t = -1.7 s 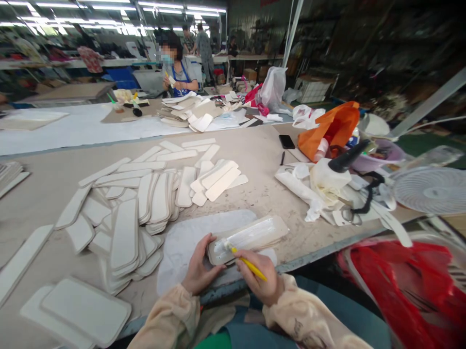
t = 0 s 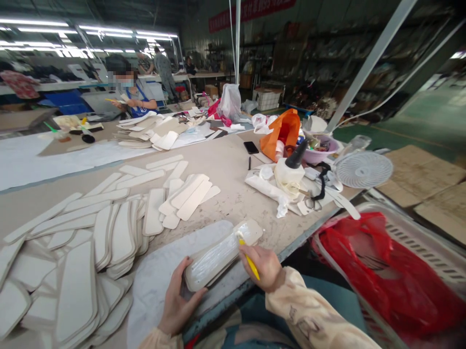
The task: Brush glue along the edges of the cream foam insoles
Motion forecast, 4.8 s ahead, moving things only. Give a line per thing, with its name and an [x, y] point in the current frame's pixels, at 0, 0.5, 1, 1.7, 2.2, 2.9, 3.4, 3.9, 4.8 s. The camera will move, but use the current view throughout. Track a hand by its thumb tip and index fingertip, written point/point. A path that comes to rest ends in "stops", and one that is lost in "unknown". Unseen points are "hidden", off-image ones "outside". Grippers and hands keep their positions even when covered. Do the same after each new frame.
yellow-handled glue brush: [248, 256] [254, 254] [254, 261] [297, 232] [297, 230] [294, 232] [280, 231] [270, 230] [256, 227]
cream foam insole: [194, 200] [194, 200] [194, 200] [194, 200] [196, 198] [196, 200] [228, 242] [223, 255] [222, 255]
left hand: [202, 287]/[187, 260] [201, 287]/[187, 260] [201, 287]/[187, 261] [179, 251]/[180, 243] [185, 216]/[181, 210] [182, 213]/[182, 214] [191, 263]/[191, 261] [195, 271]/[192, 270] [189, 286]/[182, 282]
right hand: [243, 256]/[239, 250] [248, 254]/[244, 247] [250, 262]/[245, 256] [293, 229]/[288, 225] [293, 228]/[289, 224] [291, 230]/[286, 226] [276, 230]/[274, 228] unknown

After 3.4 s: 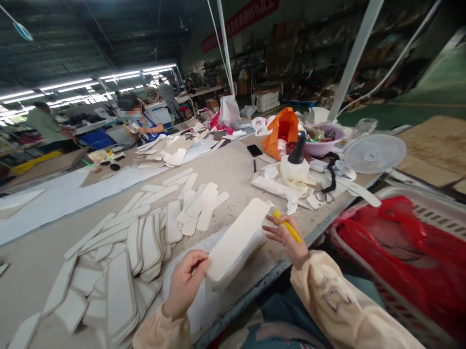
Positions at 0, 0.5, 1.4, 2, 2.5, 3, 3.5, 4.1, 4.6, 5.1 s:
yellow-handled glue brush: [286, 225] [277, 225] [264, 224] [264, 224] [242, 253] [265, 233] [283, 232] [292, 232] [306, 231] [322, 247]
beige rounded backing panel: [240, 254] [240, 254] [240, 254] [240, 254] [240, 254] [240, 254] [240, 254] [244, 245] [273, 271] [283, 281]
cream foam insole: [237, 239] [236, 253] [235, 253] [235, 256] [236, 253] [235, 255] [249, 242] [247, 244] [275, 272] [283, 281]
left hand: [207, 260]/[207, 258] [212, 269]/[210, 268] [209, 283]/[203, 281] [215, 278]/[205, 268] [215, 277]/[208, 271] [213, 270]/[206, 264] [252, 241]/[245, 233] [248, 233]/[244, 236] [269, 251]/[267, 252] [280, 266]/[281, 260]

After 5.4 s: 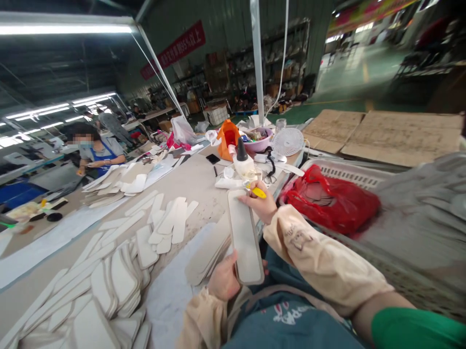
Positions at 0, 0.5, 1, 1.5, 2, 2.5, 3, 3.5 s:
yellow-handled glue brush: [256, 192] [256, 195] [257, 195] [256, 195] [254, 197] [246, 206] [242, 208] [237, 234]
beige rounded backing panel: [245, 237] [250, 240] [250, 243] [250, 245] [248, 243] [243, 245] [240, 250] [212, 238]
cream foam insole: [245, 237] [250, 241] [251, 244] [251, 246] [249, 244] [245, 245] [242, 250] [214, 237]
left hand: [236, 245]/[256, 250] [257, 265]/[261, 263] [256, 265]/[259, 264] [255, 267]/[258, 267] [239, 257]/[252, 256] [238, 244]/[241, 237] [231, 244]/[236, 239] [198, 235]/[200, 232]
right hand: [239, 199]/[252, 192] [242, 201]/[253, 194] [242, 202]/[253, 195] [241, 201]/[252, 196] [239, 203]/[250, 197] [230, 212]/[241, 206] [227, 217]/[238, 209] [226, 251]/[233, 237]

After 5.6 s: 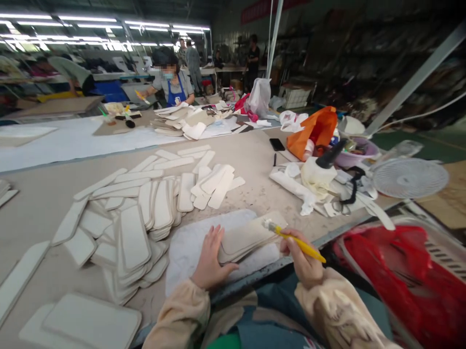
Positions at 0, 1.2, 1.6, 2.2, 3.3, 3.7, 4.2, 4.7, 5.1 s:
yellow-handled glue brush: [295, 240] hidden [285, 222] [247, 237] [259, 244] [239, 241] [287, 228] [247, 253] [246, 240]

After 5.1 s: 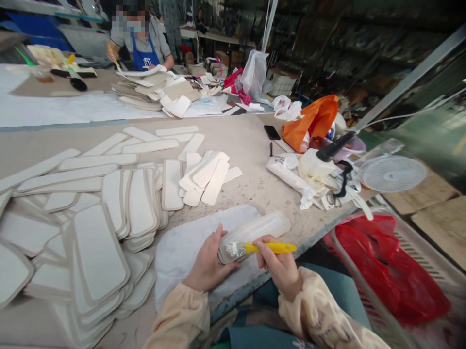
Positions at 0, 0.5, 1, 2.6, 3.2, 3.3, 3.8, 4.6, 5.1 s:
yellow-handled glue brush: [262, 248] [261, 255] [309, 232] [328, 200] [321, 198] [319, 198] [321, 200] [293, 211] [287, 211]
cream foam insole: [216, 182] [216, 182] [216, 182] [216, 182] [220, 182] [219, 181] [263, 206] [253, 233] [251, 233]
right hand: [261, 242]/[257, 246] [261, 249]/[256, 251] [301, 230]/[298, 226] [332, 195]/[314, 195] [321, 193]/[308, 192] [319, 194]/[307, 191] [320, 202]/[311, 197] [284, 216]/[286, 211] [279, 217]/[280, 211]

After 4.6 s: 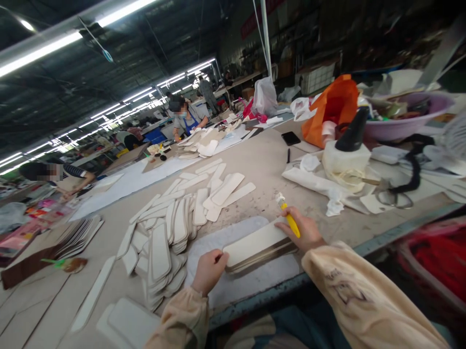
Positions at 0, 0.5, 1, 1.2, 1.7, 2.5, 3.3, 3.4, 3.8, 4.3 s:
yellow-handled glue brush: [289, 216] [287, 218] [287, 219] [287, 220] [274, 226] [297, 221] [300, 236] [302, 236] [297, 236] [295, 239]
beige rounded backing panel: [258, 248] [258, 248] [258, 248] [258, 248] [258, 248] [258, 248] [248, 232] [250, 232] [248, 237] [245, 242]
cream foam insole: [256, 242] [257, 243] [256, 244] [256, 244] [247, 247] [252, 241] [247, 229] [249, 229] [249, 233] [247, 238]
left hand: [227, 253]/[225, 267] [226, 253]/[224, 265] [228, 256]/[223, 247] [228, 256]/[224, 248] [229, 255]/[223, 248] [228, 252]/[222, 251] [210, 207]/[208, 204] [211, 208]/[210, 205] [217, 215]/[214, 210] [211, 220]/[211, 215]
right hand: [278, 222]/[282, 217] [277, 224]/[280, 219] [278, 225]/[281, 219] [278, 225]/[280, 221] [269, 234]/[268, 230] [286, 230]/[289, 222] [283, 240]/[293, 238] [284, 237]/[294, 237] [282, 236]/[291, 234] [275, 238]/[287, 237]

